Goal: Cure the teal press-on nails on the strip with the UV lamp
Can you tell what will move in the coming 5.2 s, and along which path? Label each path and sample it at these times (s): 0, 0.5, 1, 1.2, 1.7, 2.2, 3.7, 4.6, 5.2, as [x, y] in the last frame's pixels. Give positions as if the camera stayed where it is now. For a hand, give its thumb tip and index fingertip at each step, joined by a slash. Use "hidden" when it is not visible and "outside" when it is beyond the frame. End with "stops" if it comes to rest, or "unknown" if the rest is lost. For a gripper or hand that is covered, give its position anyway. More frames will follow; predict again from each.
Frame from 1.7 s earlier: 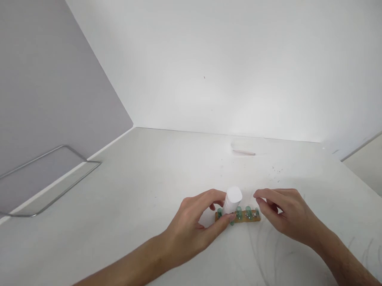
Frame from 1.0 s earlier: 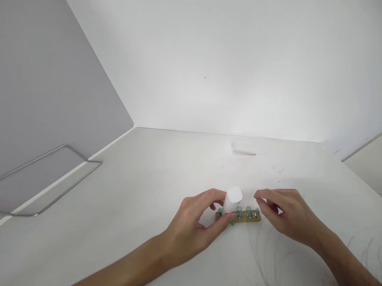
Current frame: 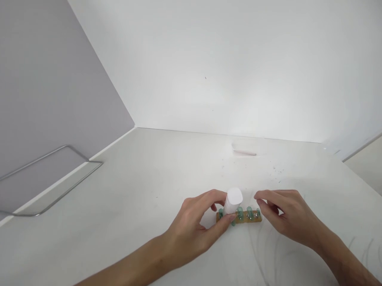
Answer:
white handheld UV lamp: [233, 203] [233, 204] [234, 205] [233, 205] [234, 204] [231, 199] [224, 199] [223, 195] [223, 195]
left hand: [229, 214]/[232, 210] [229, 215]/[235, 210] [229, 216]/[235, 211] [230, 217]/[235, 210] [230, 216]/[233, 209] [230, 212]/[229, 208] [225, 210]/[231, 204] [220, 206]/[225, 204] [221, 206]/[227, 203]
right hand: [262, 201]/[257, 206] [262, 201]/[258, 207] [262, 201]/[258, 207] [262, 200]/[257, 206] [262, 201]/[258, 208] [263, 202]/[259, 209] [262, 203]/[258, 209] [263, 203]/[260, 211] [262, 203]/[262, 213]

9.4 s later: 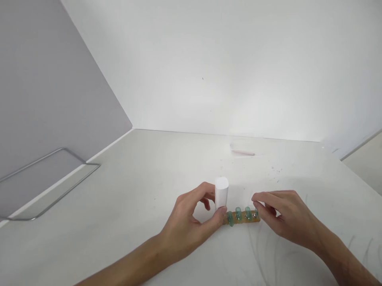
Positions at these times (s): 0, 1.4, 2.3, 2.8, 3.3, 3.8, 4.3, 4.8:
white handheld UV lamp: [221, 195] [226, 198] [222, 193] [221, 192] [220, 191] [213, 182] [214, 184] [219, 188]
left hand: [219, 207]/[223, 206] [230, 209]/[230, 206] [219, 205]/[223, 200] [220, 204]/[223, 201] [220, 202]/[222, 200] [218, 184]/[212, 187] [222, 185]/[221, 185] [225, 193]/[230, 183]
right hand: [258, 202]/[263, 213] [259, 203]/[262, 213] [260, 203]/[264, 214] [260, 204]/[263, 215] [259, 204]/[263, 215] [260, 204]/[266, 217] [257, 214]/[247, 212] [245, 241]/[230, 217]

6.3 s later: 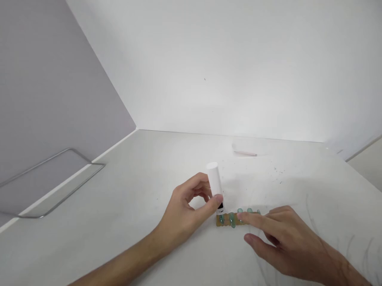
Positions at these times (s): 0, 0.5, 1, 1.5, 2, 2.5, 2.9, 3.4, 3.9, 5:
white handheld UV lamp: [216, 187] [220, 193] [221, 194] [222, 194] [222, 194] [220, 193] [223, 196] [226, 199] [221, 193] [221, 192]
left hand: [222, 193]/[220, 190] [220, 204]/[220, 204] [221, 205]/[220, 205] [222, 204]/[220, 206] [220, 204]/[220, 205] [219, 204]/[219, 204] [227, 206]/[227, 200] [229, 209]/[229, 206] [220, 204]/[222, 205] [219, 202]/[223, 201]
right hand: [250, 235]/[239, 221] [252, 230]/[247, 229] [250, 227]/[247, 229] [251, 225]/[247, 229] [252, 228]/[248, 230] [250, 226]/[246, 228] [251, 227]/[244, 226] [251, 225]/[250, 231] [252, 227]/[255, 235] [252, 226]/[254, 233]

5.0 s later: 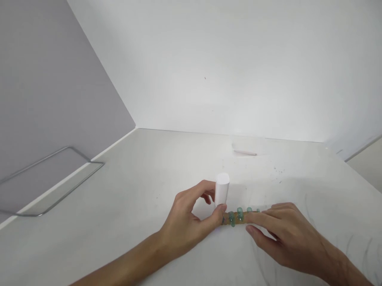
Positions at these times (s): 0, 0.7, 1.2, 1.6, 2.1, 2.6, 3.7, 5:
white handheld UV lamp: [221, 191] [223, 192] [224, 192] [227, 198] [225, 193] stops
left hand: [219, 201]/[223, 201] [220, 202]/[223, 201] [224, 202]/[225, 200] [230, 210]/[232, 202] [223, 204]/[226, 200] [222, 201]/[224, 199] [226, 204]/[232, 196] [222, 203]/[226, 201]

